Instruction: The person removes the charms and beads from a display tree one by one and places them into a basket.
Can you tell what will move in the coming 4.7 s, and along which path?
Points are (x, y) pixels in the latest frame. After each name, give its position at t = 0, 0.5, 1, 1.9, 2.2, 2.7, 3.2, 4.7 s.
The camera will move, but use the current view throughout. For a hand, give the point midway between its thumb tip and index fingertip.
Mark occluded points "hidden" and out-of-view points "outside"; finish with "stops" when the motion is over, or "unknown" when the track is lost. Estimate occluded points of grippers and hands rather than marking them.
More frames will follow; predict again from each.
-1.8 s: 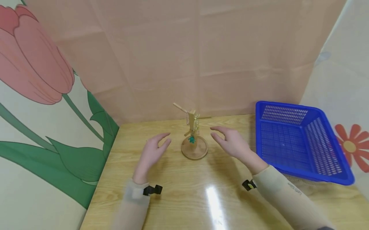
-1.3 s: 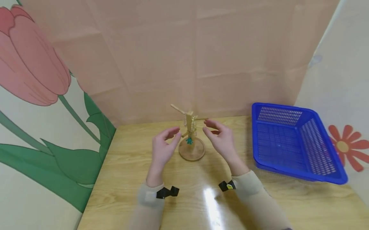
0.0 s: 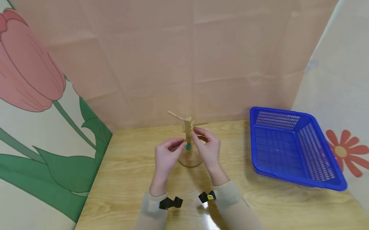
yellow-green beaded bracelet: (193, 128) (193, 127) (192, 126) (194, 127) (199, 127) (206, 126) (211, 125) (233, 112)
right hand: (200, 130) (198, 129) (199, 128) (202, 127) (206, 127) (213, 124) (219, 122) (243, 108)

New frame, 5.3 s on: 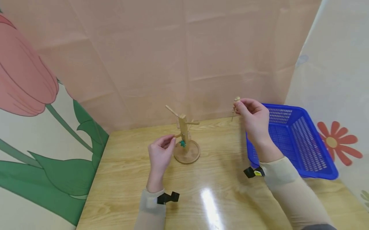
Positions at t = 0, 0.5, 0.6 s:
yellow-green beaded bracelet: (236, 106) (243, 109) (244, 109)
right hand: (244, 102) (249, 105) (251, 106)

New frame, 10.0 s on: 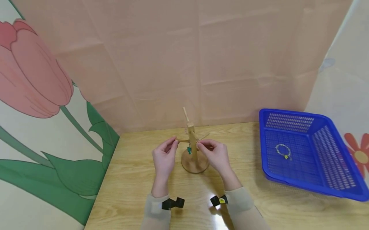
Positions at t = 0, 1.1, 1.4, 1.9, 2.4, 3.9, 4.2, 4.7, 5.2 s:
pink beaded bracelet: (198, 144) (208, 140) (212, 143) (216, 141) (225, 137) (270, 129) (279, 130) (288, 132) (293, 134)
right hand: (205, 144) (220, 137) (220, 138) (224, 137) (235, 132) (281, 124) (290, 125) (301, 126) (306, 128)

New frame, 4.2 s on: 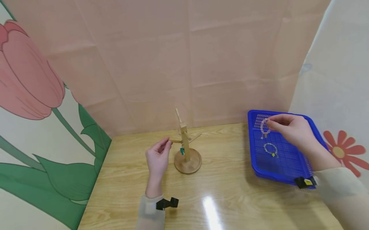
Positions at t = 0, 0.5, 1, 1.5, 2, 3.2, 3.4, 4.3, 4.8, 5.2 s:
pink beaded bracelet: (265, 127) (273, 128) (278, 130) (282, 135) (286, 133) (283, 141) (284, 145) (288, 151) stops
right hand: (274, 122) (284, 122) (289, 124) (293, 130) (295, 128) (291, 137) (291, 141) (297, 146) (291, 142) (293, 141)

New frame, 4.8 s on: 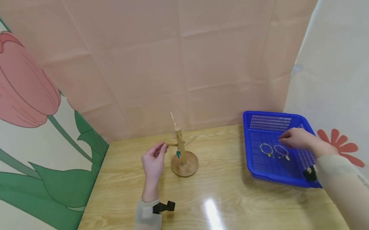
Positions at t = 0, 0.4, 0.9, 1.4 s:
right hand: (286, 142) (288, 141) (284, 136) (266, 135)

